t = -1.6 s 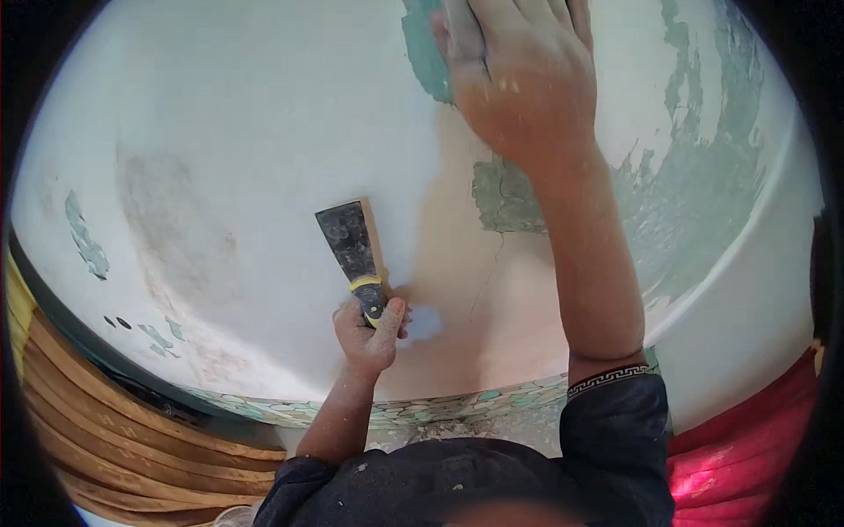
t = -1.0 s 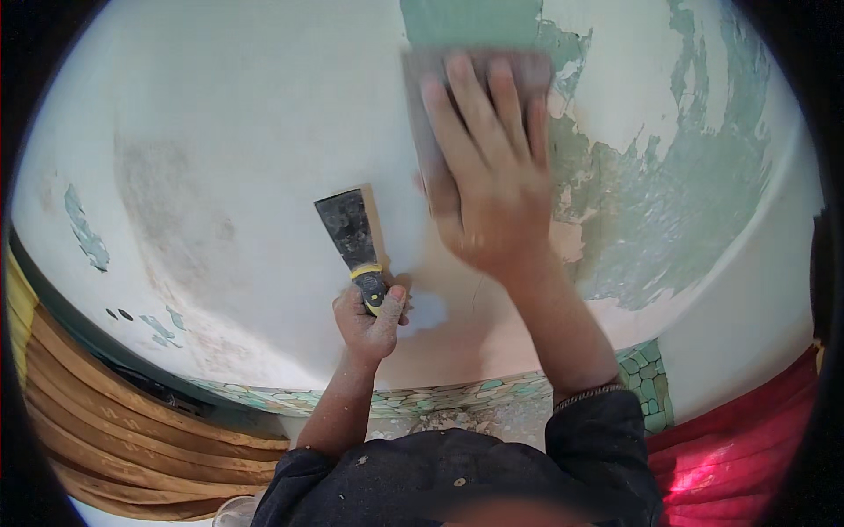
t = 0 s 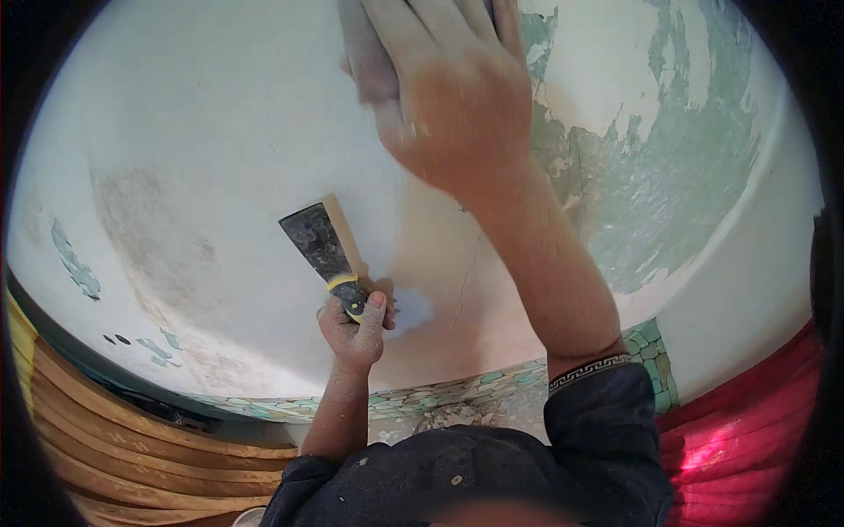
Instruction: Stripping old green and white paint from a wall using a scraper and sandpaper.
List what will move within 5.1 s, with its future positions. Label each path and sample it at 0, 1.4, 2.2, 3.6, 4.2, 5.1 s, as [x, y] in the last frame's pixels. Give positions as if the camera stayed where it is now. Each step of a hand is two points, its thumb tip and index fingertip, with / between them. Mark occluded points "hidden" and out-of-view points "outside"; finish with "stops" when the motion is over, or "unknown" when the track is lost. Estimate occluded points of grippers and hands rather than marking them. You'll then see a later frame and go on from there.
paint scraper with black and yellow handle: [330, 261] [321, 276] [316, 272] [325, 265] [350, 268] [330, 266]
folded reddish-brown sandpaper: [415, 33] [498, 48] [483, 176] hidden outside [577, 68]
right hand: [397, 37]/outside [454, 104]/[452, 29] [453, 216]/[453, 159] unknown

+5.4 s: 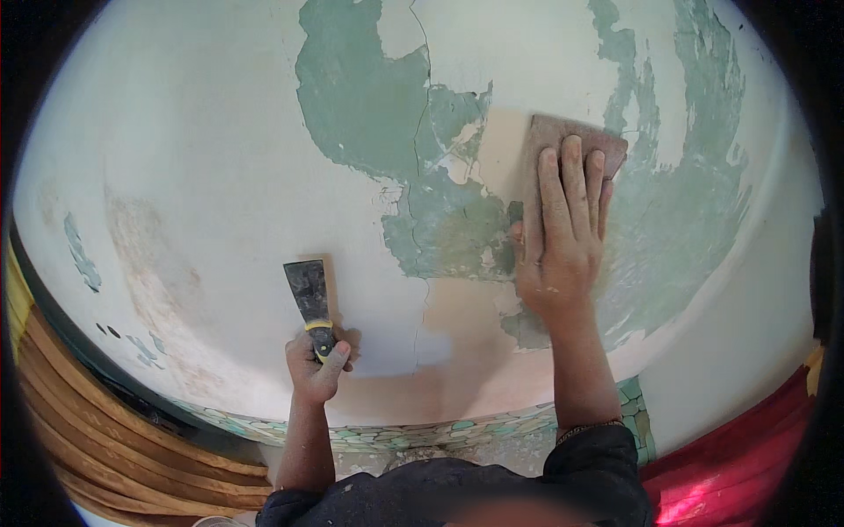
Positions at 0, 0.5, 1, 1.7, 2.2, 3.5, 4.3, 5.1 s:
paint scraper with black and yellow handle: [313, 307] [293, 307] [321, 339] [347, 338] [334, 337] [360, 335] [372, 339] [396, 349]
folded reddish-brown sandpaper: [571, 178] [595, 92] [523, 204] [514, 207] [515, 340] [553, 227] [564, 250] [561, 262]
left hand: [343, 342]/[341, 345] [337, 340]/[332, 342] [366, 369]/[358, 370] [381, 371]/[374, 376] [369, 370]/[364, 374] [390, 369]/[382, 370] [400, 375]/[392, 375] [417, 381]/[411, 379]
right hand: [535, 194]/[551, 139] [566, 101]/[582, 40] [487, 250]/[490, 195] [487, 244]/[487, 193] [489, 350]/[497, 329] [517, 258]/[528, 217] [526, 277]/[538, 241] [523, 279]/[533, 244]

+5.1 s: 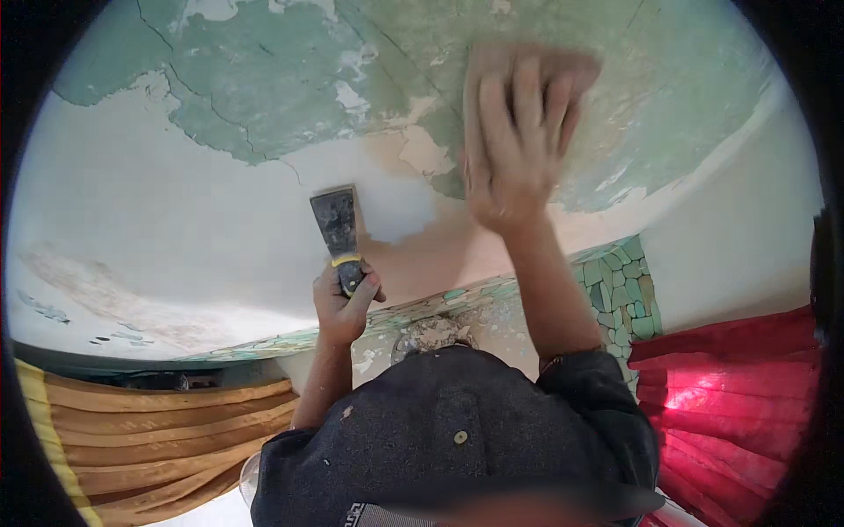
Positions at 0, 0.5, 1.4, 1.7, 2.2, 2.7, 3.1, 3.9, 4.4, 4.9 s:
paint scraper with black and yellow handle: [342, 241] [386, 237] [403, 262] [434, 263] [483, 208] [488, 169] [468, 166] [399, 161] [379, 166] [508, 167]
folded reddish-brown sandpaper: [527, 103] [462, 234] [443, 239] [451, 233] [399, 249] [303, 250] [283, 251] stops
left hand: [373, 274]/[366, 272] [440, 282]/[419, 271] [431, 273]/[423, 261] [444, 279]/[428, 249] [394, 269]/[379, 253] [303, 270]/[287, 254] [282, 270]/[267, 256] [282, 266]/[266, 252] stops
right hand: [473, 130]/[480, 81] [437, 269]/[447, 240] [410, 288]/[425, 258] [418, 283]/[432, 251] [479, 232]/[498, 172] [496, 196]/[456, 160] [486, 199]/[441, 163] [432, 198]/[380, 166] [409, 197]/[356, 170] [508, 184]/[510, 135]

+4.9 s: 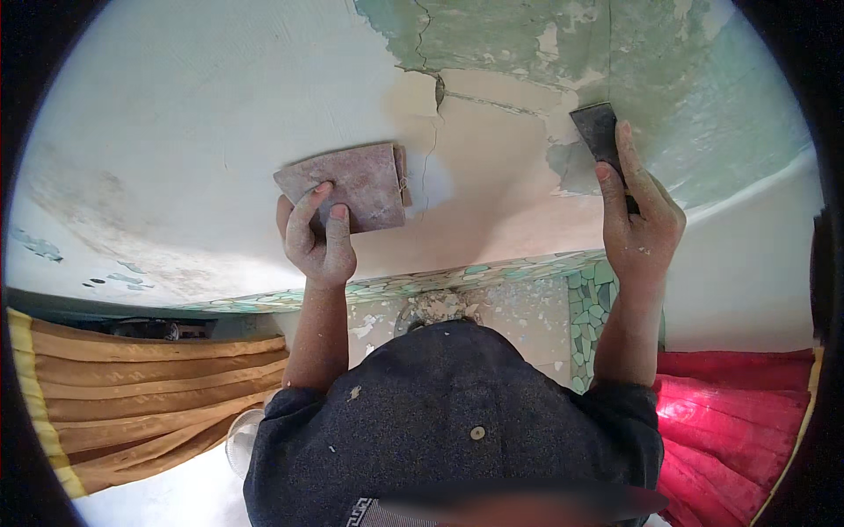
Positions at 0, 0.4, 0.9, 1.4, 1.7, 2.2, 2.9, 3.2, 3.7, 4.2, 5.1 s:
paint scraper with black and yellow handle: [607, 152] [603, 144] [598, 138] [589, 144] [591, 146] [584, 139] [595, 141] [591, 138] [543, 133] [531, 119] [450, 151]
folded reddish-brown sandpaper: [346, 188] [347, 189] [347, 192] [342, 190] [341, 190] [339, 193] [346, 193] [341, 193] [341, 191] [351, 198] [311, 208]
left hand: [340, 205]/[325, 185] [339, 207]/[325, 187] [338, 211]/[323, 190] [333, 210]/[317, 189] [331, 211]/[315, 191] [332, 214]/[315, 196] [336, 216]/[321, 198] [333, 214]/[317, 195] [333, 213]/[315, 193] [342, 212]/[329, 194] [308, 224]/[289, 203]
right hand: [602, 167]/[616, 123] [604, 163]/[609, 112] [600, 157]/[604, 108] [600, 162]/[597, 113] [602, 166]/[599, 117] [596, 158]/[589, 108] [604, 155]/[596, 109] [597, 157]/[589, 108] [555, 144]/[536, 89] [538, 139]/[513, 80] [447, 156]/[495, 86]

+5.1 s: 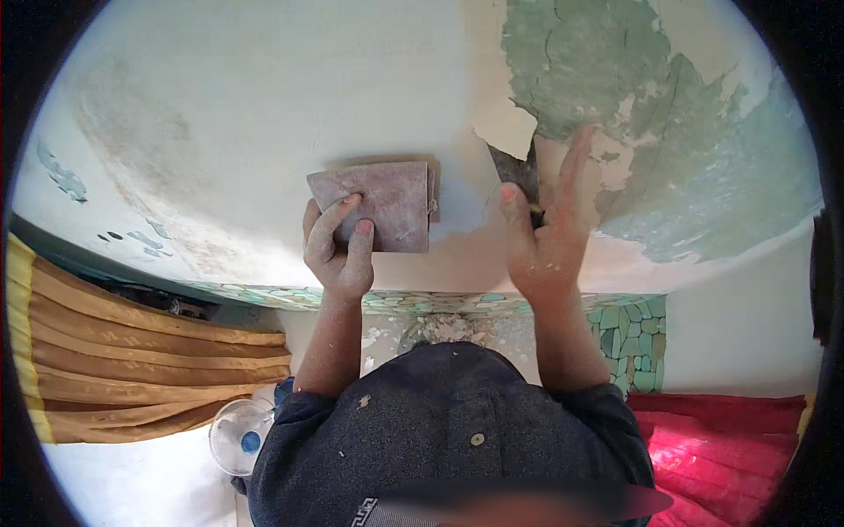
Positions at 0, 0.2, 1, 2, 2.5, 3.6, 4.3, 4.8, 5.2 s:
paint scraper with black and yellow handle: [522, 179] [502, 180] [504, 176] [460, 156] [447, 167] [432, 179] [449, 170] [435, 161] [448, 171]
folded reddish-brown sandpaper: [374, 206] [376, 206] [353, 193] [352, 198] [353, 199] [347, 193] [323, 175] stops
left hand: [368, 220]/[354, 197] [364, 220]/[351, 196] [343, 205]/[331, 183] [340, 211]/[329, 189] [342, 210]/[333, 190] [338, 207]/[330, 190] [318, 195]/[313, 178] stops
right hand: [516, 183]/[572, 131] [496, 178]/[569, 129] [493, 183]/[570, 125] [431, 165]/[441, 155] [426, 154]/[460, 123] [434, 210]/[448, 160] [450, 203]/[469, 155] [435, 209]/[458, 172] [442, 195]/[465, 162]

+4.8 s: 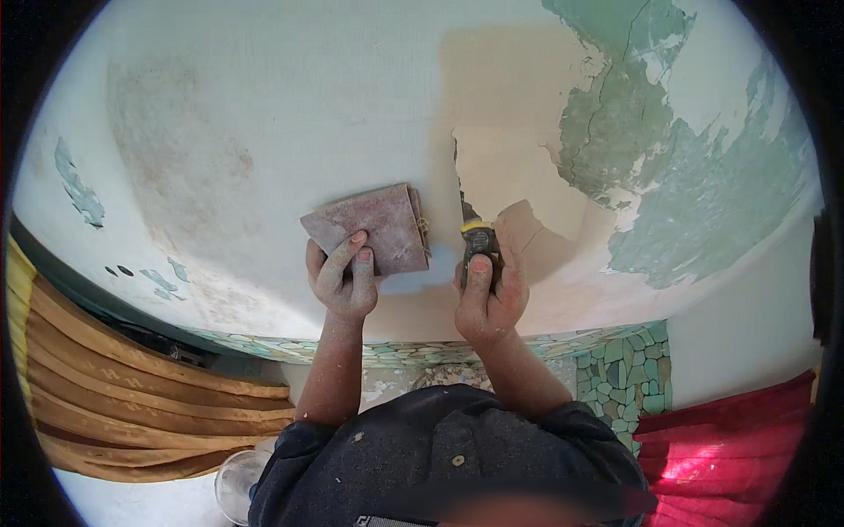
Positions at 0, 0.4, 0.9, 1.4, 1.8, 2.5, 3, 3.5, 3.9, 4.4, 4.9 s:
paint scraper with black and yellow handle: [472, 217] [488, 226] [485, 231] [499, 236] [515, 222] [455, 178] [481, 262] [562, 182] [577, 212] [565, 222] [569, 224]
folded reddish-brown sandpaper: [369, 231] [369, 233] [367, 234] [369, 235] [368, 233] [371, 236] [371, 238] [370, 235] [379, 225] [390, 217] [389, 219]
left hand: [364, 251]/[359, 235] [364, 252]/[359, 236] [361, 253]/[358, 238] [363, 256]/[358, 241] [363, 253]/[360, 238] [365, 252]/[363, 238] [365, 256]/[363, 242] [362, 250]/[362, 237] [370, 245]/[367, 224] [378, 240]/[379, 221] [379, 242]/[382, 221]
right hand: [474, 261]/[492, 227] [483, 248]/[504, 218] [481, 239]/[507, 220] [491, 257]/[511, 242] [502, 250]/[524, 232] [454, 241]/[472, 216] [488, 241]/[504, 220] [556, 232]/[579, 186] [557, 248]/[579, 193] [552, 240]/[560, 199] [560, 243]/[566, 198]

